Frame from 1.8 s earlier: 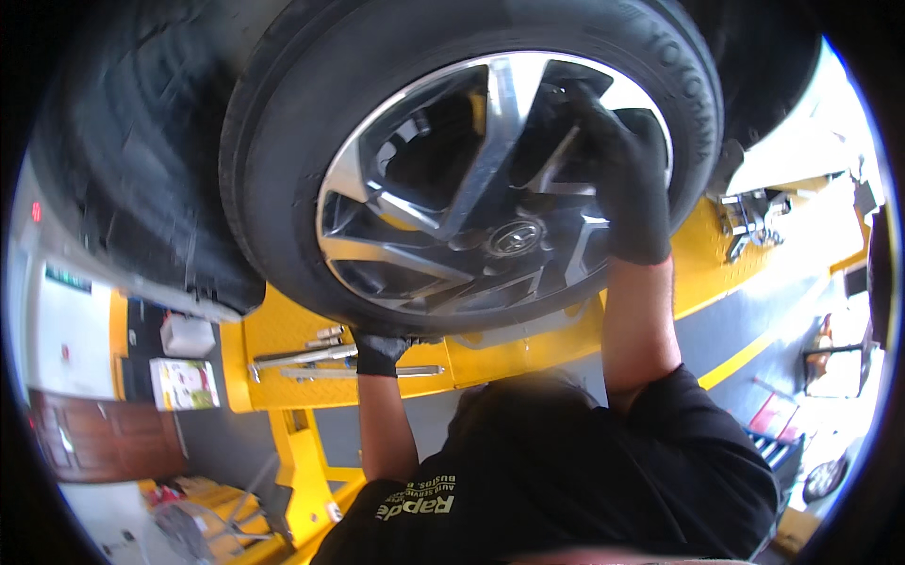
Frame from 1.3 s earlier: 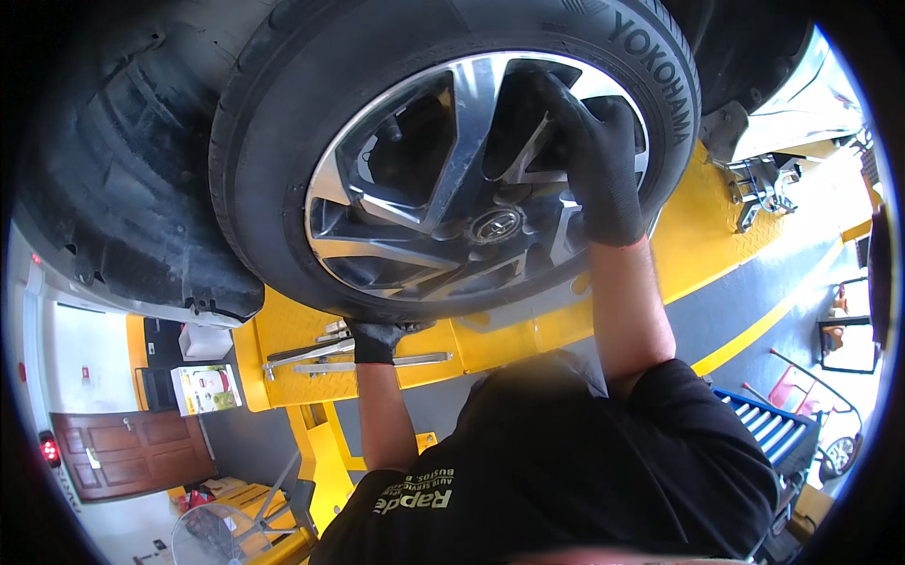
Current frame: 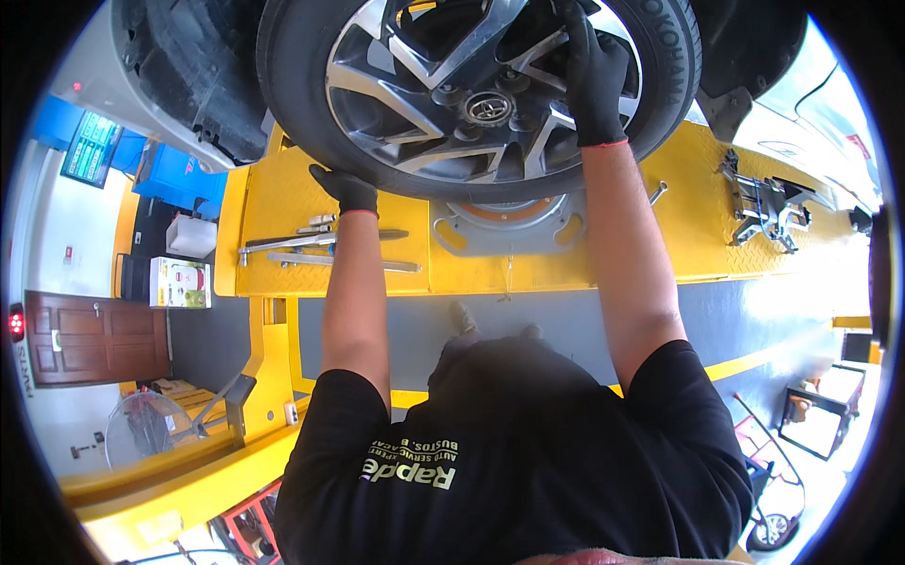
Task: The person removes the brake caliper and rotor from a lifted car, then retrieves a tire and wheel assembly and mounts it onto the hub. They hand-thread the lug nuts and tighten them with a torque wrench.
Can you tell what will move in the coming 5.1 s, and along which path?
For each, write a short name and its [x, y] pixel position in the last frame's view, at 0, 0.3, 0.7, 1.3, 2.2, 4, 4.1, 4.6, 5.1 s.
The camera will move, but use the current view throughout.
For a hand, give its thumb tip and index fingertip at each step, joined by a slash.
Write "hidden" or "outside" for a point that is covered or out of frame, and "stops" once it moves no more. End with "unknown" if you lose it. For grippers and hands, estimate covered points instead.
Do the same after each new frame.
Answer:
alloy wheel with tire: [484, 78] [489, 102] [485, 92] stops
chrome deep socket: [321, 219] [321, 219] [321, 219] [321, 219] [321, 219] [321, 219] [321, 219] [321, 219] [315, 179]
short chrome extension bar: [314, 229] [314, 229] [314, 229] [314, 229] [314, 229] [314, 229] [314, 229] [314, 229] [309, 189]
long flat steel bar: [339, 261] [339, 261] hidden hidden hidden [320, 252] [320, 250] [333, 256] [333, 255]
left hand: [309, 163]/[330, 133] [315, 167]/[331, 142] [387, 232]/[397, 226] [619, 283]/[613, 284] [832, 453]/[844, 434] [308, 250]/[295, 248] [310, 251]/[301, 249] [307, 258]/[307, 267] [306, 255]/[305, 264]
right hand: [574, 9]/[558, 30] [586, 115]/[598, 93] [585, 372]/[591, 369] [604, 446]/[606, 445] unknown

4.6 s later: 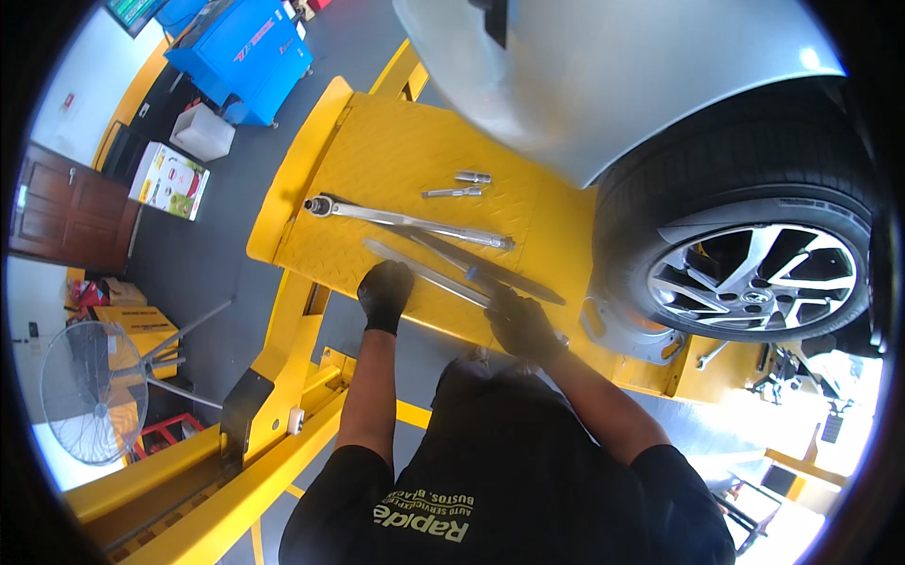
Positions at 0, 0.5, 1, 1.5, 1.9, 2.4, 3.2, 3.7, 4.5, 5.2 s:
chrome deep socket: [472, 177] [450, 168] [452, 206] [502, 210] [561, 303] [676, 368] [633, 377] [648, 374] [694, 386] hidden
short chrome extension bar: [452, 192] [439, 178] [438, 215] [454, 220] stops
handful of chrome lug nuts: hidden hidden hidden [438, 286] [522, 293] [638, 341] [564, 370] [586, 351] [631, 348] [600, 344]
left hand: [406, 266]/[398, 275] [411, 264]/[402, 274] [404, 262]/[397, 268] [431, 256]/[440, 248] [515, 278]/[520, 268] [651, 345]/[645, 339] [571, 351]/[573, 357] [598, 335]/[594, 339] [642, 341]/[639, 347] [617, 325]/[609, 332]
right hand: [494, 309]/[489, 293] [450, 187]/[449, 163] [450, 220]/[446, 203] [494, 218]/[495, 199] [545, 314]/[551, 287] [650, 372]/[660, 354] [615, 381]/[617, 368] [641, 380]/[646, 371] [651, 369]/[660, 359] [771, 305]/[784, 300]

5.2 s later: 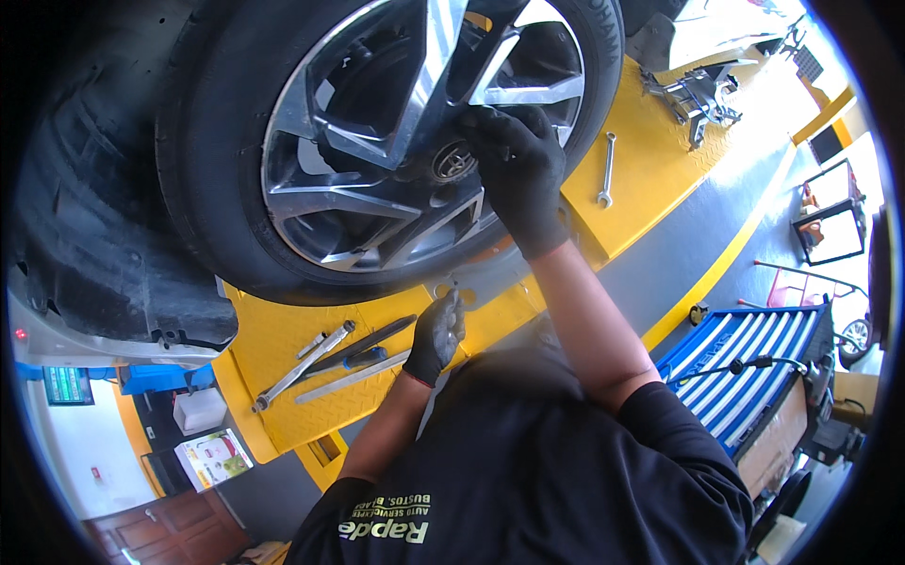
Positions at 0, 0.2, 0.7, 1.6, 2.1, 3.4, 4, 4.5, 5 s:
handful of chrome lug nuts: [455, 319] [447, 322] [450, 310] [451, 322] [454, 322] [468, 283] [444, 287] [430, 289] [435, 268]
chrome lug nut: hidden hidden hidden hidden hidden hidden hidden [473, 252] [444, 188]
left hand: [450, 293]/[455, 302] [442, 296]/[447, 307] [452, 285]/[453, 296] [450, 304]/[458, 306] [454, 311]/[459, 305] [456, 290]/[460, 275] [458, 286]/[467, 271] [422, 265]/[427, 268] [433, 244]/[430, 241]
right hand: [477, 137]/[474, 116] [475, 136]/[471, 116] [475, 138]/[472, 130] [468, 133]/[480, 129] [472, 128]/[490, 123] [476, 219]/[478, 204] [477, 287]/[468, 263] [475, 260]/[476, 242] [445, 206]/[452, 192]

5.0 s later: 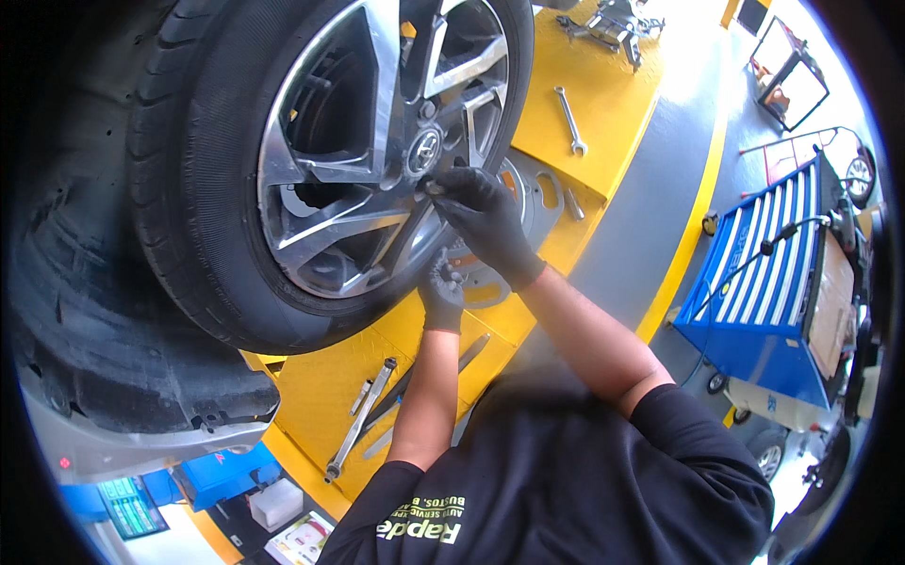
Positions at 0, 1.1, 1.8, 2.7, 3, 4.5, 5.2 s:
handful of chrome lug nuts: [451, 274] [451, 274] [451, 272] [454, 272] [457, 279] [480, 226] [482, 220]
chrome lug nut: [430, 186] [421, 187] [409, 190] [416, 188] [424, 180] stops
left hand: [440, 252]/[436, 251] [440, 252]/[439, 254] [447, 253]/[438, 245] [447, 251]/[438, 248] [441, 254]/[448, 259] [456, 188]/[474, 172] [468, 193]/[473, 177]
right hand: [437, 201]/[438, 185] [427, 196]/[437, 197] [426, 188]/[435, 179] [430, 186]/[433, 190] [477, 224]/[482, 247] [459, 153]/[456, 139] [471, 158]/[467, 145]

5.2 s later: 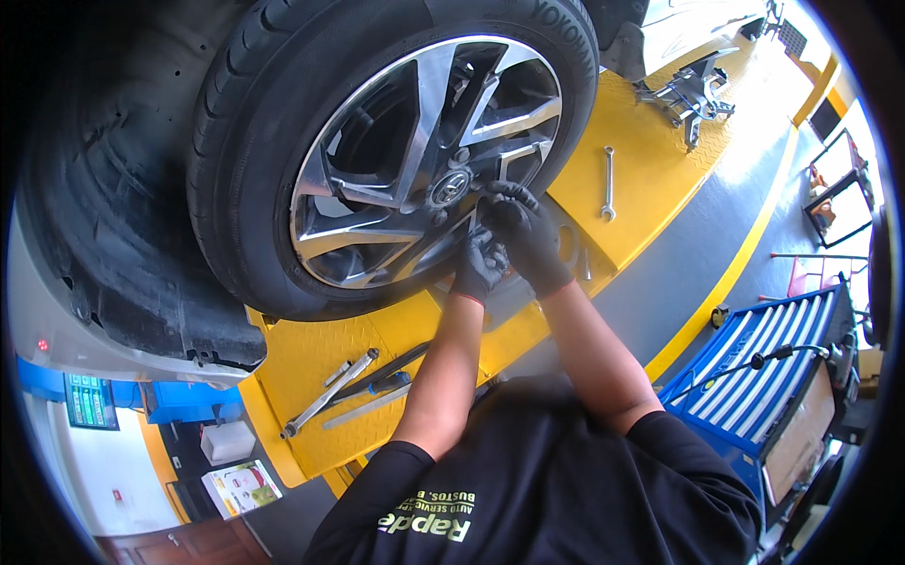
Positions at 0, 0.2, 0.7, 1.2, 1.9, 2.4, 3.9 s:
left hand: [487, 225]/[496, 211] [475, 231]/[487, 217] [478, 224]/[499, 214] [478, 220]/[502, 212] [474, 215]/[504, 210] [472, 215]/[499, 205] [490, 224]/[500, 209]
right hand: [490, 203]/[491, 189] [487, 200]/[485, 190] [476, 194]/[482, 182] [481, 188]/[485, 182] [479, 184]/[484, 184] [475, 184]/[479, 181] [484, 174]/[487, 182]

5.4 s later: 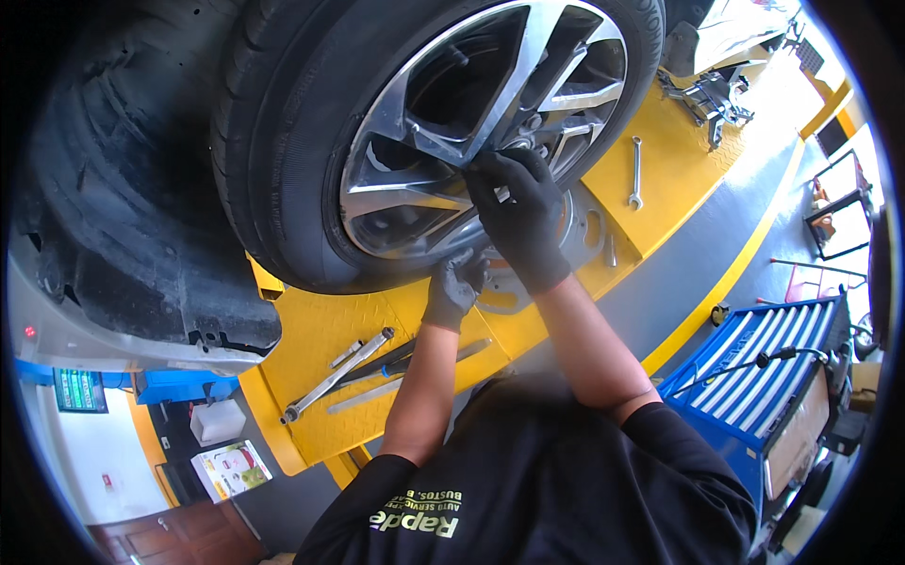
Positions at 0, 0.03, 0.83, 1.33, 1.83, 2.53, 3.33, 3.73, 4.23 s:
chrome deep socket: [611, 250] [611, 250] [611, 250] [611, 250] [611, 250] [611, 250] [599, 236] hidden hidden
left hand: [464, 248]/[469, 240] [464, 248]/[470, 240] [468, 251]/[475, 248] [467, 249]/[470, 244] [467, 249]/[473, 243] [462, 248]/[467, 241] [589, 245]/[582, 227] [613, 245]/[605, 228] [605, 255]/[596, 256]
right hand: [472, 177]/[476, 161] [473, 176]/[477, 160] [481, 173]/[475, 159] [477, 169]/[476, 159] [478, 166]/[490, 158] [478, 176]/[476, 178] [809, 311]/[811, 310] [818, 369]/[817, 369] [832, 371]/[835, 362]

